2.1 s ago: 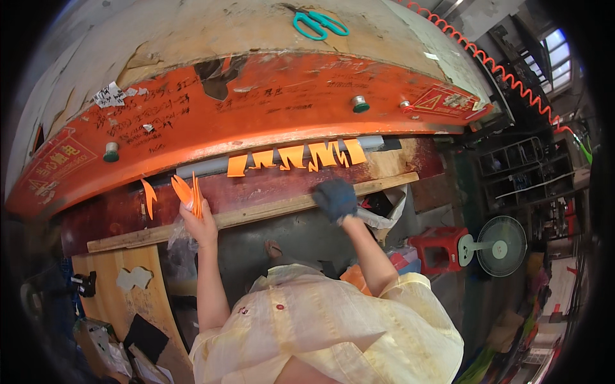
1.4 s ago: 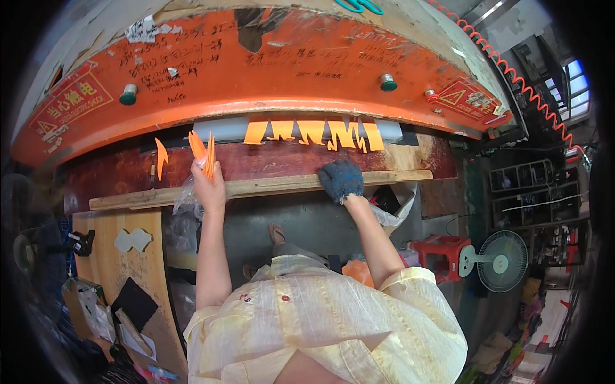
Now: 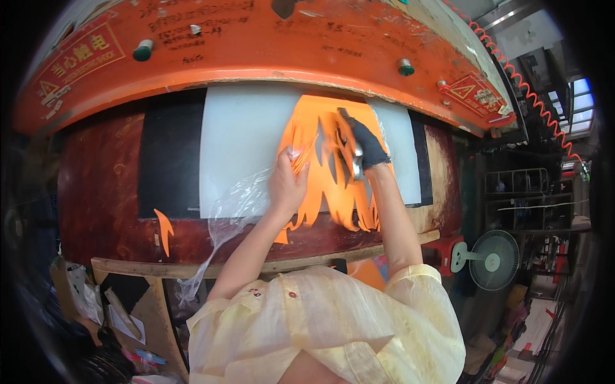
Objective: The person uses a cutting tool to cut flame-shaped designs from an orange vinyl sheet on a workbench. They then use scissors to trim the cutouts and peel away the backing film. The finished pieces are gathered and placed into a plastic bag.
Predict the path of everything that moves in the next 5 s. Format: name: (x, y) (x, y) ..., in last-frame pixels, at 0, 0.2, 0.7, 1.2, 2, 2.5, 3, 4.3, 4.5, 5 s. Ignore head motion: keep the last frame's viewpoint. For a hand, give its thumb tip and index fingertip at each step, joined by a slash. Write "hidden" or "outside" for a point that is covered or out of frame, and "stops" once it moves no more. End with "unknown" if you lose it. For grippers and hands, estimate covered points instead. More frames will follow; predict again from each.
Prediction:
bundle of orange flame cutouts: (295, 149) (296, 147) (302, 148) (334, 168) (294, 176) (235, 234) (261, 231) (221, 253) (180, 293) (183, 282)
metal flame-shaped cutting die: (348, 146) (377, 146) (383, 167) (360, 162) (343, 182) (385, 157) (369, 163) stops
clear plastic film strip: (229, 213) (239, 213) (255, 211) (264, 219) (248, 246) (217, 269) hidden hidden (219, 303) (224, 288)
left hand: (304, 164)/(287, 149) (306, 163)/(289, 149) (313, 161)/(301, 154) (343, 181)/(327, 162) (313, 188)/(296, 177) (246, 232)/(246, 208) (266, 235)/(264, 217) (223, 267)/(219, 245) (185, 304)/(183, 285) (187, 293)/(182, 278)
right hand: (355, 125)/(346, 120) (393, 136)/(376, 128) (422, 162)/(394, 144) (398, 159)/(366, 141) (368, 171)/(349, 150) (393, 154)/(383, 143) (301, 225)/(290, 212) (235, 267)/(244, 266) (200, 273)/(204, 269) (154, 240)/(154, 230)

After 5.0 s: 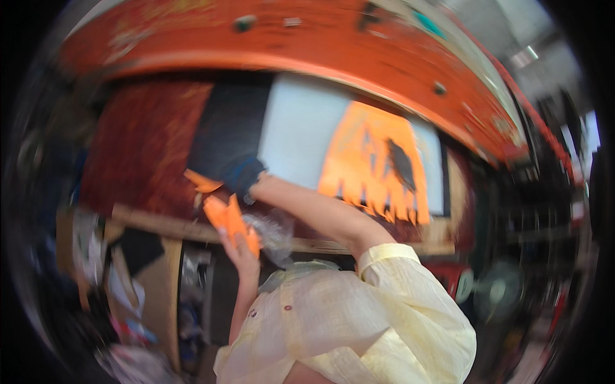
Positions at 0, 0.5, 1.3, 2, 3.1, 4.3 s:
bundle of orange flame cutouts: (231, 223) (346, 182) (459, 180) (460, 179) (481, 203) (334, 303)
clear plastic film strip: (273, 236) hidden hidden (453, 224) (460, 249) (360, 312)
single orange flame scrap: (202, 180) (454, 203) (482, 201) (478, 211) hidden hidden
left hand: (233, 233)/(230, 221) (351, 190)/(340, 171) (464, 178)/(455, 172) (469, 170)/(457, 157) (490, 201)/(486, 188) (334, 307)/(336, 291)
right hand: (218, 172)/(219, 165) (459, 208)/(455, 209) (487, 206)/(485, 207) (486, 215)/(484, 216) (438, 233)/(436, 233) (368, 300)/(358, 294)

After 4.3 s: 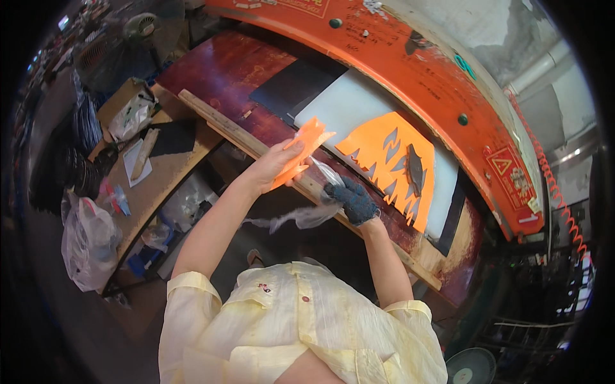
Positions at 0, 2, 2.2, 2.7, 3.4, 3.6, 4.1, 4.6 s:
bundle of orange flame cutouts: (302, 151) (218, 129) (221, 134) (243, 153) (252, 172) (269, 200) (267, 182) (262, 170)
clear plastic film strip: (319, 197) (231, 161) (233, 155) (245, 173) (253, 183) (270, 206) (267, 186) (263, 176)
left hand: (300, 139)/(308, 149) (226, 150)/(210, 143) (219, 146)/(208, 137) (235, 162)/(234, 143) (250, 194)/(247, 169) (263, 206)/(263, 185) (262, 185)/(259, 173) (252, 171)/(253, 165)
right hand: (332, 188)/(325, 186) (241, 174)/(235, 162) (243, 167)/(243, 159) (256, 184)/(251, 175) (263, 193)/(261, 186) (264, 186)/(267, 177) (276, 163)/(274, 156) (280, 185)/(282, 178)

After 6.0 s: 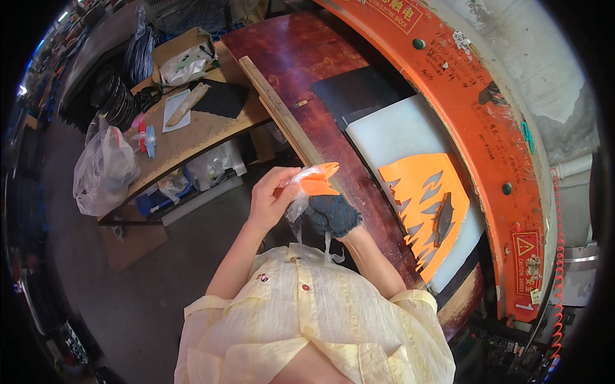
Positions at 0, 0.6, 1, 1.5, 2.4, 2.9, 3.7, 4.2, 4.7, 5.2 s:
bundle of orange flame cutouts: (308, 181) (331, 189) (335, 209) (317, 188) (289, 157) (296, 163) (298, 171) (314, 189) (334, 226) (235, 189)
clear plastic film strip: (299, 202) (321, 212) (347, 209) (342, 193) (291, 185) (303, 163) (299, 175) (317, 188) (333, 217) (255, 167)
left hand: (297, 184)/(297, 171) (323, 205)/(325, 180) (325, 216)/(331, 198) (313, 201)/(313, 176) (283, 158)/(284, 148) (288, 159)/(295, 149) (310, 173)/(294, 160) (313, 179)/(309, 170) (328, 208)/(337, 209) (238, 183)/(241, 179)
right hand: (315, 202)/(309, 203) (346, 188)/(324, 188) (370, 193)/(370, 201) (374, 169)/(372, 167) (288, 231)/(292, 226) (316, 204)/(313, 202) (307, 209)/(300, 194) (324, 211)/(320, 203) (338, 203)/(337, 201) (291, 150)/(291, 147)

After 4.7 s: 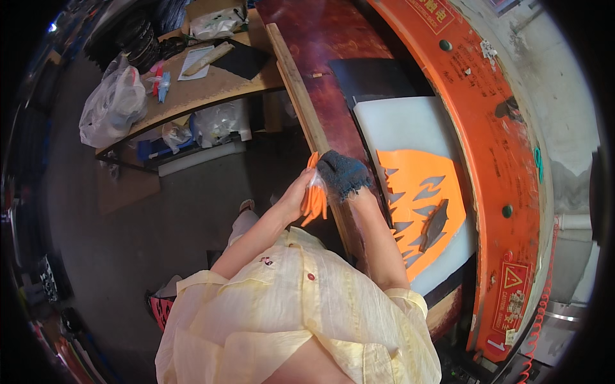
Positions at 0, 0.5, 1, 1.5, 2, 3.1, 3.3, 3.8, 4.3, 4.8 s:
bundle of orange flame cutouts: (314, 190) (258, 145) (182, 85) (212, 100) (206, 85) (363, 129) (363, 129) (353, 119) (356, 113) (356, 111)
clear plastic film strip: (316, 180) (251, 111) (176, 62) (210, 43) (211, 56) (408, 80) (392, 70) (373, 49) (360, 37) (346, 31)
teal-handled scissors: (539, 163) (539, 163) (539, 163) (539, 163) (539, 163) (538, 166) (536, 159) (553, 170) (349, 122) (351, 110)
left hand: (313, 168)/(322, 173) (230, 122)/(235, 121) (168, 65)/(173, 60) (191, 62)/(201, 63) (203, 45)/(210, 47) (396, 94)/(396, 97) (394, 96)/(394, 100) (365, 64)/(363, 68) (364, 53)/(363, 60) (345, 47)/(347, 55)
right hand: (324, 166)/(324, 164) (291, 105)/(293, 104) (239, 113)/(241, 113) (204, 48)/(211, 33) (219, 41)/(221, 47) (539, 149)/(543, 161) (537, 140)/(543, 152) (551, 143)/(548, 144) (377, 94)/(352, 94) (358, 80)/(348, 81)

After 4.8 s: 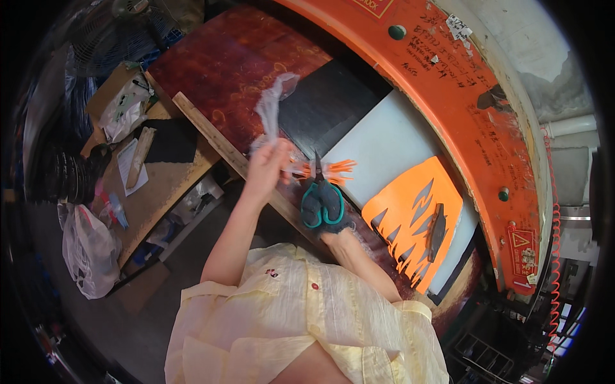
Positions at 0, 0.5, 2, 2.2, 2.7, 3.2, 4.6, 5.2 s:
bundle of orange flame cutouts: (322, 171) (331, 196) (331, 196) (331, 196) (331, 196) (331, 196) (331, 196) (339, 191)
metal flame-shaped cutting die: (436, 232) (436, 232) (452, 246) (441, 240) (426, 242) (436, 254) (467, 263) (478, 274)
clear plastic film strip: (271, 110) (357, 96) (427, 195) (457, 212) (439, 213) (453, 235) (425, 170) (385, 165)
teal-handled scissors: (321, 194) (536, 154) hidden hidden hidden hidden (537, 161) hidden
left hand: (283, 143)/(290, 149) (357, 149)/(360, 152) (416, 221)/(413, 221) (449, 231)/(444, 228) (427, 223)/(424, 222) (442, 246)/(431, 246) (421, 194)/(416, 195) (374, 190)/(370, 191)
right hand: (321, 187)/(309, 191) (524, 151)/(534, 140) (470, 249)/(460, 237) (439, 252)/(448, 236) (438, 251)/(436, 237) (436, 262)/(440, 253) (462, 264)/(469, 266) (420, 230)/(425, 223)

